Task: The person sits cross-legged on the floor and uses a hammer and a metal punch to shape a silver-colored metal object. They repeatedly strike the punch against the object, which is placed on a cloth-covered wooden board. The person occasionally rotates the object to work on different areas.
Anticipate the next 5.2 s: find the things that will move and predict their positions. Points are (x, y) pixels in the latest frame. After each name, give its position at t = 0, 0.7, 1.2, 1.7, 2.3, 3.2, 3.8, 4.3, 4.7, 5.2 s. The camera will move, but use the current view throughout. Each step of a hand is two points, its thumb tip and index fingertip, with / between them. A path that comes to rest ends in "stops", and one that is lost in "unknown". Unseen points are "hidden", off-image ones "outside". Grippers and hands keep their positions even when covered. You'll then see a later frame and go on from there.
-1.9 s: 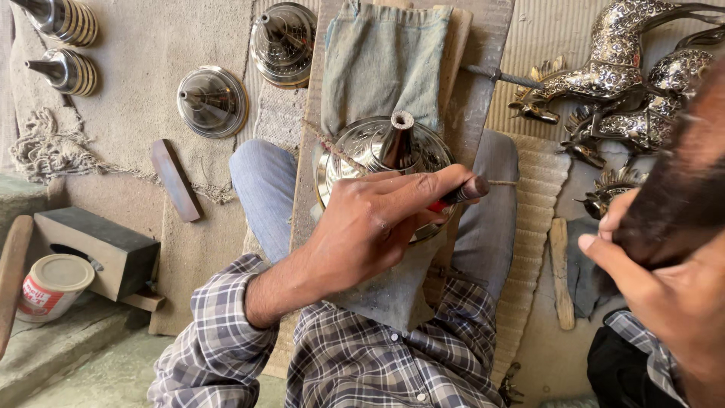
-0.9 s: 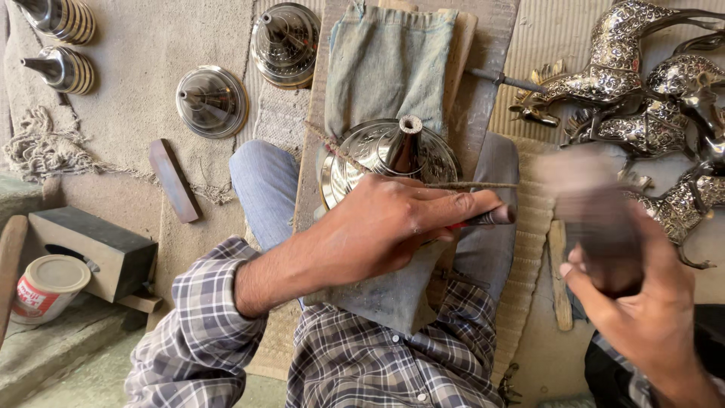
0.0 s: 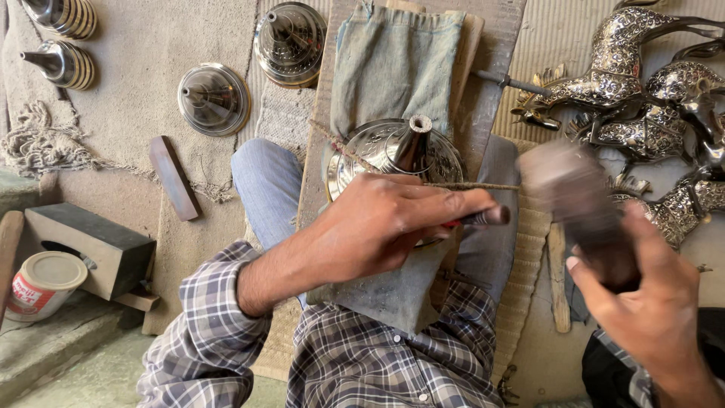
dark wooden mallet block: (583, 213) (631, 178) (590, 240) (576, 241) (563, 200) (608, 263) (603, 201) (652, 265) outside (721, 224)
metal punch with red band: (462, 221) (449, 211) (466, 226) (462, 231) (440, 209) (471, 239) (452, 210) (476, 236) (469, 233) (462, 214)
left hand: (441, 237)/(489, 194) (429, 217)/(473, 181) (450, 242)/(506, 207) (447, 246)/(497, 205) (431, 220)/(461, 177) (445, 238)/(505, 223) (431, 218)/(470, 182) (456, 245)/(510, 214) (452, 256)/(512, 225) (448, 231)/(486, 192)
right hand: (575, 260)/(636, 210) (595, 257)/(614, 185) (570, 278)/(622, 235) (586, 269)/(613, 248) (612, 245)/(648, 172) (616, 279)/(653, 251) (644, 247)/(659, 246) (604, 279)/(648, 250) (663, 300)/(691, 307) (628, 263)/(649, 224)

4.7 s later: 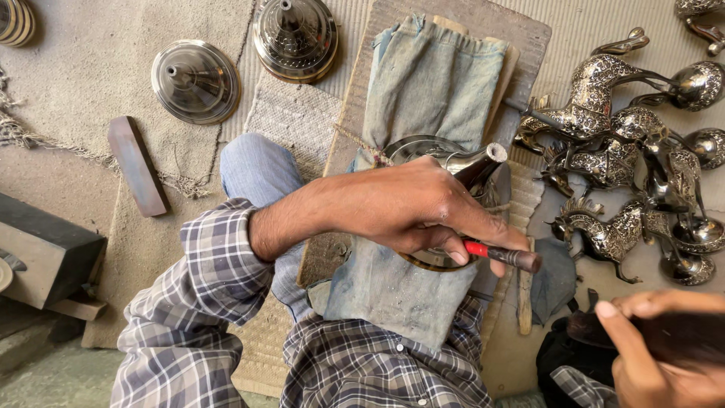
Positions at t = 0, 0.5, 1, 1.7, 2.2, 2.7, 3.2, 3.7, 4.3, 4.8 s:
dark wooden mallet block: (668, 338) (681, 251) (601, 246) (700, 356) (606, 245) (705, 310) (714, 361) (720, 274) outside outside
metal punch with red band: (487, 250) (480, 232) (484, 239) (485, 260) (477, 228) (491, 255) (489, 256) (487, 231) (494, 258) (494, 254)
left hand: (468, 271)/(531, 246) (461, 246)/(510, 214) (451, 241)/(514, 222) (463, 263)/(528, 261) (467, 247)/(510, 215) (471, 266)/(530, 252) (467, 269)/(530, 256) (469, 251)/(524, 218) (469, 273)/(530, 254) (464, 257)/(527, 253)
right hand: (615, 308)/(638, 315) (602, 278)/(627, 248) (601, 284)/(654, 244) (629, 326)/(639, 302) (620, 287)/(648, 257) (622, 303)/(651, 278) (652, 324)/(674, 334) (635, 289)/(649, 295) (644, 317)/(693, 276) (698, 332)/outside

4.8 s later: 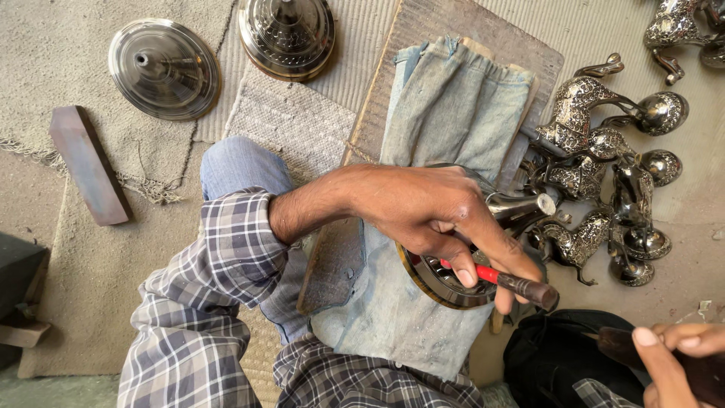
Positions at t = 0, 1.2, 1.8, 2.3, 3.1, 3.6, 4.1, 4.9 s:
dark wooden mallet block: (685, 368) (676, 246) (625, 284) (484, 311) (547, 371) stops
metal punch with red band: (498, 278) (485, 250) (295, 179) (277, 163) (336, 152) (326, 179) (334, 208) (369, 215)
engraved silver metal cone: (487, 211) (487, 211) (487, 211) (487, 211) (471, 245) (468, 243) (474, 245) (491, 230)
left hand: (469, 280)/(531, 278) (465, 271)/(521, 240) (318, 177)/(297, 156) (288, 169)/(283, 146) (337, 169)/(341, 136) (327, 196)/(328, 166) (332, 221)/(334, 189) (375, 226)/(387, 192)
right hand: (642, 330)/(666, 337) (626, 284)/(626, 267) (547, 291)/(598, 284) (467, 286)/(469, 272) (429, 315)/(499, 256) (434, 292)/(502, 229) (441, 279)/(501, 211) (463, 283)/(468, 251)

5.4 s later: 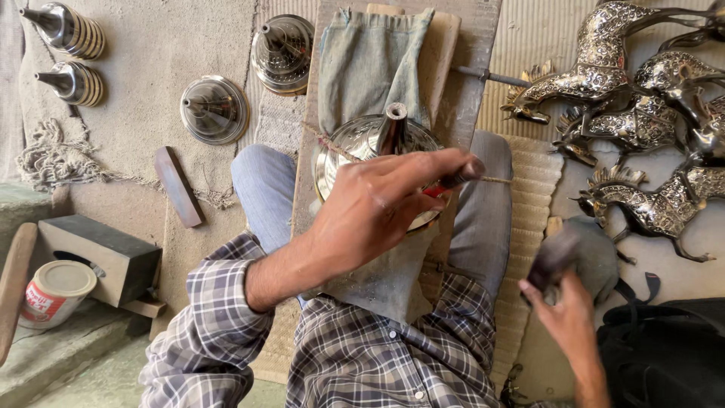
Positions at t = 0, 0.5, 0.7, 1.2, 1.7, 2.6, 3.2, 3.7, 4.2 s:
dark wooden mallet block: (551, 261) (638, 257) (645, 292) hidden (514, 141) (526, 194) (564, 185) (476, 150) (525, 179)
metal punch with red band: (442, 187) (450, 194) (452, 196) (448, 194) (425, 192) (451, 196) (457, 212) (427, 192) (462, 211)
left hand: (439, 198)/(464, 149) (442, 213)/(484, 159) (443, 214)/(484, 163) (426, 210)/(466, 159) (413, 207)/(431, 157) (441, 220)/(484, 172) (441, 225)/(482, 183) (419, 206)/(433, 157) (450, 228)/(492, 186)
right hand: (522, 284)/(536, 266) (588, 284)/(649, 253) (626, 294)/(632, 296) (578, 250)/(615, 194) (608, 229)/(619, 158) (559, 272)/(614, 205) (581, 260)/(669, 202) (612, 227)/(630, 141) (597, 265)/(648, 203)

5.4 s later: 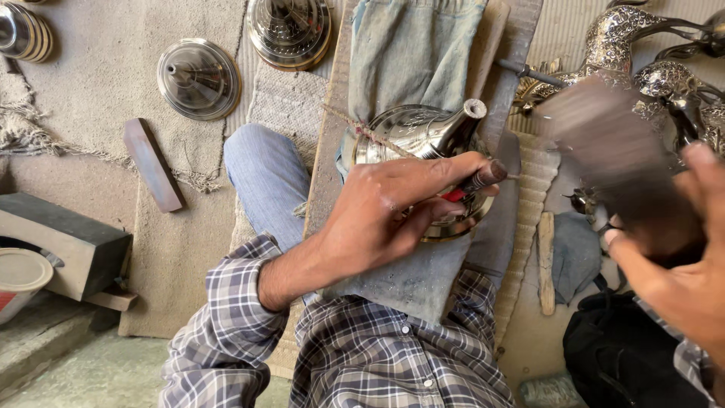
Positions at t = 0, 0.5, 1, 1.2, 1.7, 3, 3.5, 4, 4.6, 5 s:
dark wooden mallet block: (623, 168) (682, 216) (688, 263) (696, 310) (626, 190) (718, 324) (641, 191) outside (664, 287) outside
metal punch with red band: (462, 190) (495, 219) (496, 225) (494, 231) (485, 199) (499, 230) (486, 195) (503, 229) (493, 234) (497, 208)
left hand: (437, 201)/(484, 157) (470, 229)/(535, 200) (475, 239)/(539, 215) (470, 236)/(540, 228) (469, 216)/(515, 173) (476, 243)/(537, 229) (470, 216)/(508, 170) (481, 237)/(544, 219) (473, 240)/(541, 233) (477, 217)/(534, 188)
right hand: (618, 236)/(683, 156) (603, 263)/(664, 230) (600, 279)/(697, 259) (613, 281)/(676, 272) (624, 248)/(644, 230) (638, 292)/(677, 295) (656, 251)/(672, 242) (650, 281)/(684, 278) (673, 303)/(698, 311) (680, 263)/(705, 262)

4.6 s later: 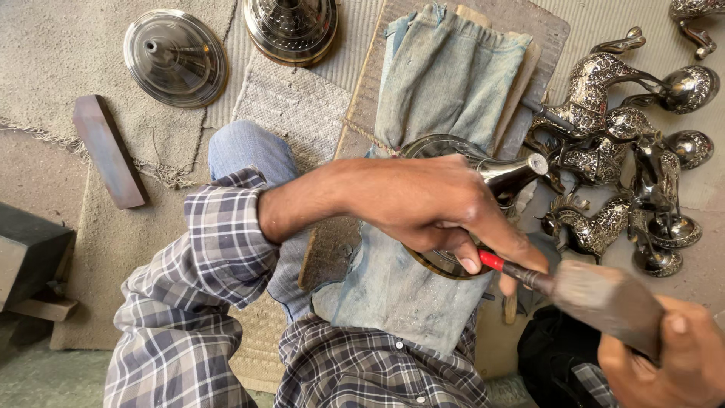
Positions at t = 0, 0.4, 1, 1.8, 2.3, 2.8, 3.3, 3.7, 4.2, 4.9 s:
dark wooden mallet block: (612, 306) (692, 302) (662, 286) (651, 333) (708, 308) (639, 269) (590, 300) (475, 303) (510, 310) (510, 310)
metal punch with red band: (501, 265) (506, 240) (508, 255) (502, 265) (498, 223) (499, 247) (394, 152) (348, 146) (352, 122) (343, 138)
engraved silver metal cone: (476, 177) (476, 177) (476, 177) (476, 177) (476, 177) (476, 177) (476, 177) (476, 177) (463, 217) (465, 217)
left hand: (479, 269)/(549, 271) (482, 245)/(547, 228) (489, 259)/(553, 245) (481, 275)/(552, 274) (482, 244)/(529, 199) (482, 262)/(539, 234) (395, 155)/(424, 123) (344, 171)/(360, 123) (349, 143)/(363, 106) (335, 158)/(344, 119)
right hand: (619, 320)/(638, 328) (634, 291)/(655, 292) (648, 278)/(617, 302) (640, 306)/(660, 306) (650, 293)/(678, 290) (644, 293)/(658, 293) (534, 273)/(566, 248) (470, 311)/(479, 267) (430, 304)/(500, 240) (430, 297)/(496, 232)

